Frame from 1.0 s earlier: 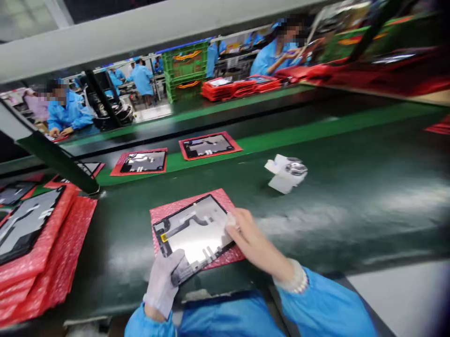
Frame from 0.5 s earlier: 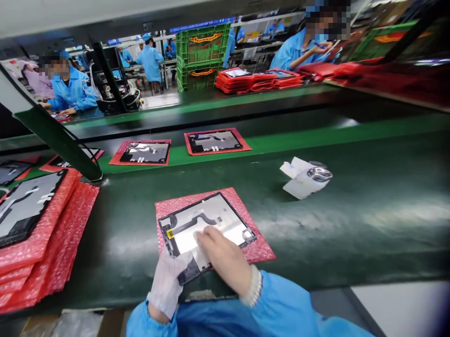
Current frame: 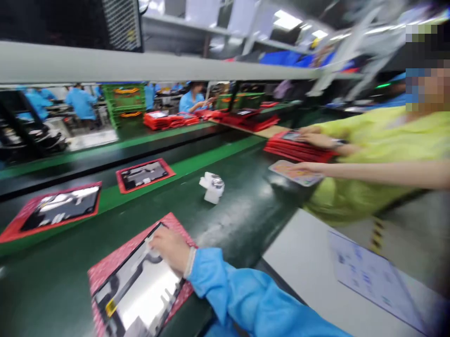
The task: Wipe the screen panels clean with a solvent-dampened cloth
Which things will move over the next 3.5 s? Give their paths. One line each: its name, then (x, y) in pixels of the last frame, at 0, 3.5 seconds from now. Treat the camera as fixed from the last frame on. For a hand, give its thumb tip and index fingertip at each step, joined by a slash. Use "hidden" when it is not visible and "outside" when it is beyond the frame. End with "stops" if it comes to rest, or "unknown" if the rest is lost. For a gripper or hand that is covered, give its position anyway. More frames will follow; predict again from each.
white wiping cloth: (150, 242) (172, 254)
left hand: (147, 285)/(151, 281) (125, 321)/(127, 308)
right hand: (158, 242)/(154, 243) (178, 266)/(170, 264)

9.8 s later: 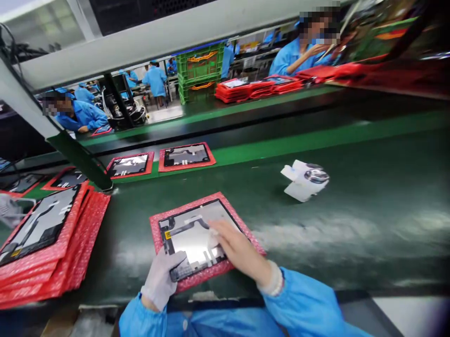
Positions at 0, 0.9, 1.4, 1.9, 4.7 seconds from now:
white wiping cloth: (213, 238) (188, 251) (212, 212) (209, 224) (264, 217)
screen panel: (200, 238) (201, 237) (200, 238) (199, 241) (196, 229)
red bubble-wrap sleeve: (204, 240) (204, 240) (204, 240) (204, 240) (250, 234)
left hand: (188, 251)/(189, 234) (187, 255)/(182, 232) (188, 254)/(185, 233) (182, 249)/(179, 237) (180, 254)/(192, 238)
right hand: (224, 232)/(213, 218) (190, 238)/(185, 241) (215, 210)/(214, 214) (217, 213)/(215, 217) (268, 215)/(261, 214)

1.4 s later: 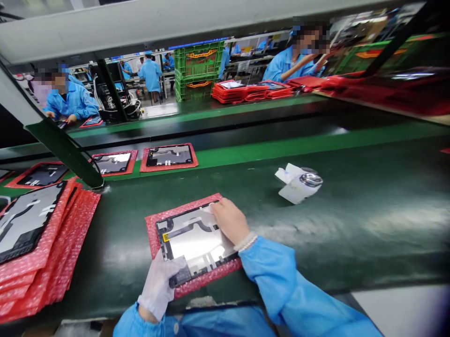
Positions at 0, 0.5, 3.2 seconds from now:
white wiping cloth: (209, 213) (208, 227) (262, 219)
screen panel: (199, 242) (198, 244) (195, 232)
red bubble-wrap sleeve: (197, 243) (197, 243) (252, 238)
left hand: (187, 259)/(182, 235) (180, 253)/(176, 240) (178, 259)/(192, 242)
right hand: (213, 211)/(211, 215) (216, 214)/(214, 218) (267, 217)/(259, 216)

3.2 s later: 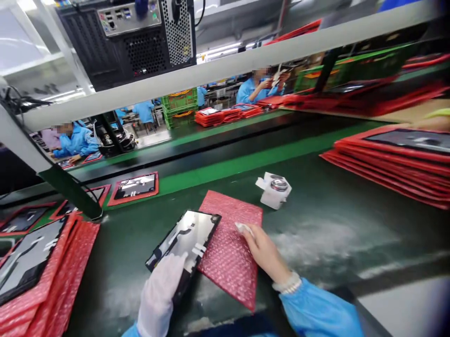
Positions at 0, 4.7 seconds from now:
white wiping cloth: (243, 228) (221, 199)
screen panel: (28, 259) (27, 245)
red bubble-wrap sleeve: (34, 268) (21, 255)
left hand: (169, 277)/(179, 257) outside
right hand: (245, 225)/(241, 225) (220, 197)/(221, 198)

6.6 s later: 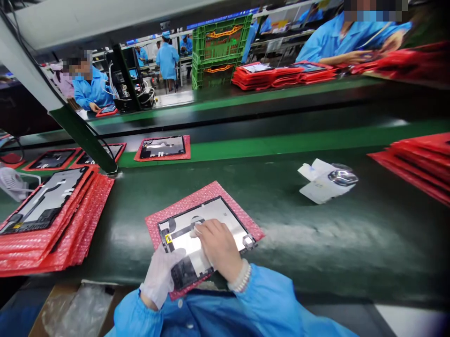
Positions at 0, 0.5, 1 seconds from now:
white wiping cloth: (196, 229) (208, 208) (221, 199)
right hand: (201, 235)/(198, 235) (216, 206)/(212, 207) (224, 206)/(218, 209)

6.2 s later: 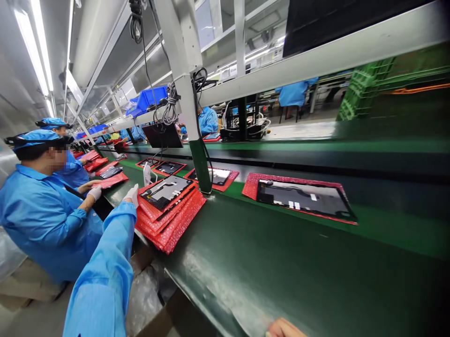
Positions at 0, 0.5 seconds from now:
screen panel: (167, 191) (186, 193)
red bubble-wrap sleeve: (164, 197) (175, 191)

